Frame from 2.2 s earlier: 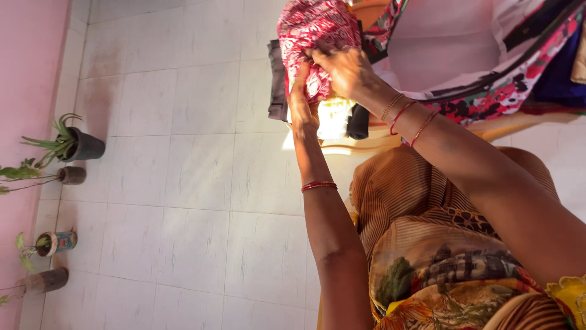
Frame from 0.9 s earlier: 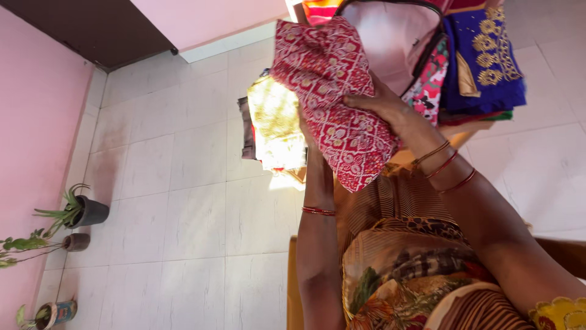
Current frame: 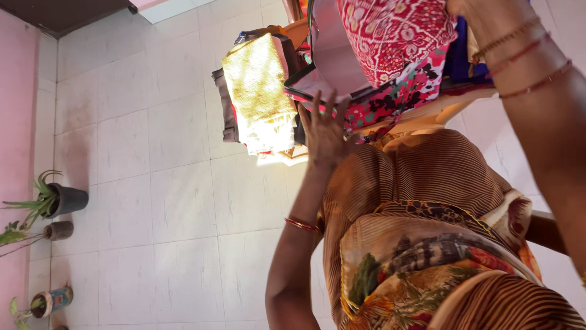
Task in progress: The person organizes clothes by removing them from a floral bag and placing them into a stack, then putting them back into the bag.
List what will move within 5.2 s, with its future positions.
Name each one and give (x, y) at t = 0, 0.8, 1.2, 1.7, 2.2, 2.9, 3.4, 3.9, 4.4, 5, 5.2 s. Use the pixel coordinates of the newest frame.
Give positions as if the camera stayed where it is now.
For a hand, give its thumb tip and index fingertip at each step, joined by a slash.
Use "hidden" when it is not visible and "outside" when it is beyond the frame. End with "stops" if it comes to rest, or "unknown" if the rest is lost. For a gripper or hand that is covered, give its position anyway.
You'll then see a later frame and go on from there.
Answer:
red and white patterned cloth: (396, 32) (353, 65) (347, 67) (352, 62) (350, 70) (349, 67) (329, 68) stops
blue cloth with gold embroidery: (462, 50) (462, 50) (462, 50) (462, 50) (462, 50) (462, 50) (462, 50) (462, 50) (470, 28) (469, 37) (455, 38)
floral zippered bag: (366, 69) (384, 62) (382, 67) (388, 66) (385, 67) (386, 59) (370, 44) (338, 58) stops
left hand: (360, 134)/(345, 97) (362, 126)/(364, 117) (361, 132)/(366, 124) (359, 137)/(367, 126) (362, 141)/(368, 131) (363, 135)/(367, 125) (367, 131)/(362, 112) (435, 123)/(436, 109) (470, 67)/(432, 50) (465, 71)/(419, 62) (455, 77)/(416, 71)
right hand: (383, 10)/outside (347, 57)/(352, 56) (344, 67)/(340, 68) (347, 63)/(364, 49) (350, 63)/(347, 63) (342, 78)/(339, 61) (437, 33)/(430, 15) (524, 26)/(518, 19) (499, 42)/(510, 33) (491, 21)/(486, 21) (458, 45)/(489, 17)

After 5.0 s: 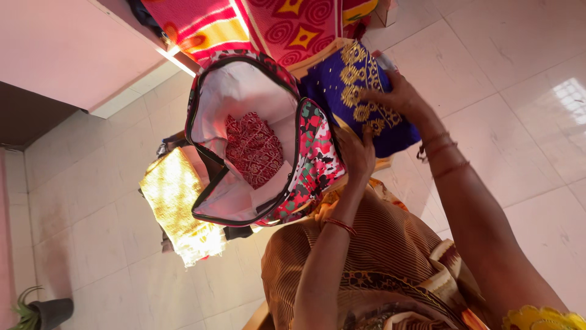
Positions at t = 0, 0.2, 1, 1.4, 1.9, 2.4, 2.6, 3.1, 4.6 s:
blue cloth with gold embroidery: (361, 99) (351, 100) (366, 105) (390, 109) (387, 151) (323, 157) (303, 168) (314, 151) (309, 115)
floral zippered bag: (261, 138) (261, 138) (261, 138) (261, 138) (261, 138) (261, 138) (261, 138) (262, 141) (301, 130)
left hand: (370, 126)/(330, 124) (364, 132)/(331, 130) (385, 139)/(333, 128) (385, 142)/(323, 123) (371, 214)/(290, 130) (292, 201)/(267, 157) (271, 188)/(273, 153) (289, 184)/(266, 166) (322, 216)/(322, 209)
right hand: (367, 91)/(371, 81) (351, 111)/(372, 79) (389, 106)/(382, 95) (422, 91)/(411, 93) (422, 116)/(399, 108) (366, 140)/(335, 126) (354, 191)/(330, 164) (344, 118)/(325, 113) (316, 106)/(317, 100)

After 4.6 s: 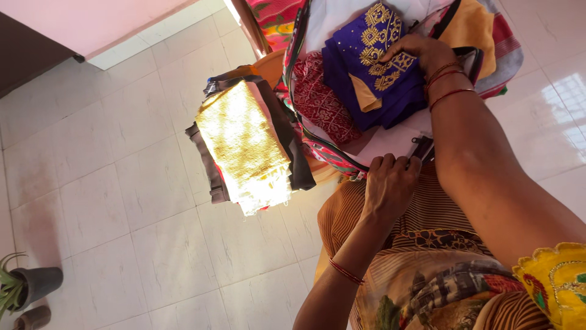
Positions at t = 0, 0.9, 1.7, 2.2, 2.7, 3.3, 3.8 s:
blue cloth with gold embroidery: (374, 72) (374, 77) (370, 77) (365, 80) (366, 76) (400, 65) (400, 65)
mustard orange folded cloth: (472, 35) (472, 35) (472, 35) (472, 35) (472, 35) (441, 50) (447, 36)
floral zippered bag: (375, 82) (378, 76) (352, 82) (349, 79) (337, 83) (364, 75) (347, 69)
left hand: (409, 171)/(411, 164) (423, 172)/(417, 161) (403, 99)/(392, 35) (385, 98)/(385, 50) (393, 85)/(382, 55) (449, 124)/(438, 101) (450, 125)/(432, 107)
right hand: (384, 61)/(382, 57) (395, 69)/(405, 57) (468, 99)/(461, 73) (484, 95)/(470, 72) (525, 72)/(527, 39) (451, 64)/(481, 44) (443, 47)/(451, 25)

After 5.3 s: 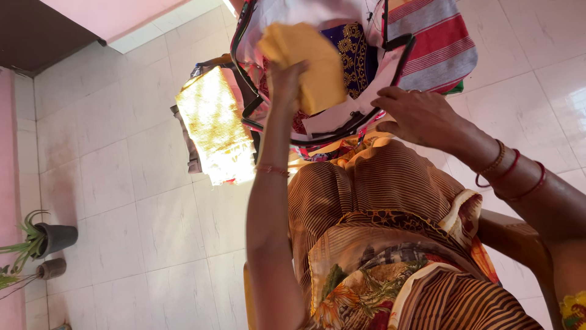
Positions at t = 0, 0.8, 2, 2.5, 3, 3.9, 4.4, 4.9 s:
mustard orange folded cloth: (307, 66) (348, 54) (341, 55) stops
light yellow fringed towel: (216, 125) (216, 125) (216, 125) (216, 125) (219, 113) (224, 120) (223, 108) (326, 57)
floral zippered bag: (316, 73) (320, 71) (318, 67) (327, 76) (324, 87) (324, 87) (324, 87) (320, 81)
left hand: (307, 61)/(294, 46) (335, 58)/(306, 45) (362, 71)/(361, 38) (244, 97)/(243, 87) (217, 138)/(204, 139) (200, 139)/(209, 135) (211, 125)/(205, 111) (263, 110)/(243, 110)
right hand: (379, 128)/(377, 101) (388, 121)/(387, 105) (394, 100)/(387, 80) (349, 137)/(346, 122) (251, 159)/(251, 130) (228, 122)/(227, 112) (230, 110)/(227, 93) (324, 41)/(321, 37)

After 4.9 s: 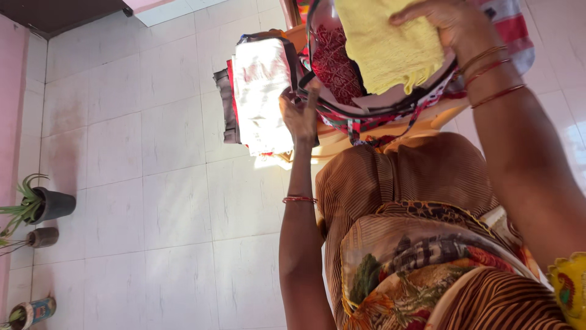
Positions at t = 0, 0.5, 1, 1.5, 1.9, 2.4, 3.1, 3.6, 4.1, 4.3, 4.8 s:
light yellow fringed towel: (389, 41) (361, 53) (352, 67) (349, 65) (351, 70) (355, 69) (344, 66) stops
red and grey striped towel: (511, 39) (511, 39) (511, 39) (511, 39) (511, 39) (511, 39) (511, 39) (511, 39) (487, 26) (491, 18) (490, 6)
floral zippered bag: (380, 64) (394, 49) (391, 55) (390, 57) (389, 54) (388, 45) stops
left hand: (317, 87)/(292, 87) (324, 98)/(305, 91) (324, 104)/(308, 91) (319, 101)/(305, 89) (321, 99)/(306, 85) (302, 93)/(290, 90) (339, 88)/(340, 82) (487, 117)/(493, 112) (485, 131)/(487, 128) (473, 102)/(481, 106) (460, 53)/(462, 53)
right hand: (394, 23)/(387, 20) (361, 50)/(358, 48) (350, 67)/(351, 56) (359, 101)/(355, 102) (342, 78)/(335, 66) (339, 77)/(333, 74) (534, 26)/(525, 27) (477, 104)/(479, 51) (483, 66)/(475, 51) (490, 53)/(480, 41) (494, 59)/(495, 37)

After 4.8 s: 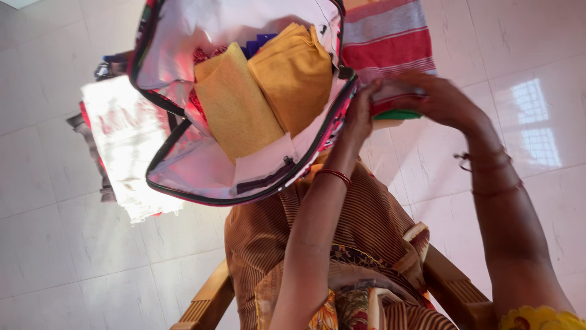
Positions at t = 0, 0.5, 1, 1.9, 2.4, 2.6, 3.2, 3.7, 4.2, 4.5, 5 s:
red and grey striped towel: (389, 50) (485, 109) (351, 235) (287, 101) (304, 103) (299, 101) (287, 95) (286, 120) stops
white folded cloth: (126, 147) (126, 147) (126, 147) (126, 147) (126, 147) (126, 147) (126, 147) (126, 147) (159, 149) (172, 137) (164, 146)
floral zippered bag: (243, 96) (243, 96) (243, 96) (275, 110) (281, 110) (277, 107) (265, 111) (285, 119) stops
left hand: (378, 80)/(382, 77) (470, 140)/(455, 104) (318, 196)/(314, 138) (272, 104)/(271, 90) (294, 102)/(273, 85) (313, 113)/(231, 78) (324, 114)/(321, 66) (264, 151)/(263, 127) (142, 190)/(125, 190) (176, 176)/(141, 180) (157, 189)/(150, 178)
right hand: (408, 100)/(407, 72) (547, 87)/(483, 82) (430, 181)/(420, 142) (350, 196)/(349, 184) (344, 201)/(350, 188) (348, 207)/(348, 190) (340, 209)/(345, 197) (307, 262)/(298, 224) (200, 241)/(193, 218) (191, 175)/(202, 152) (154, 164)/(157, 152)

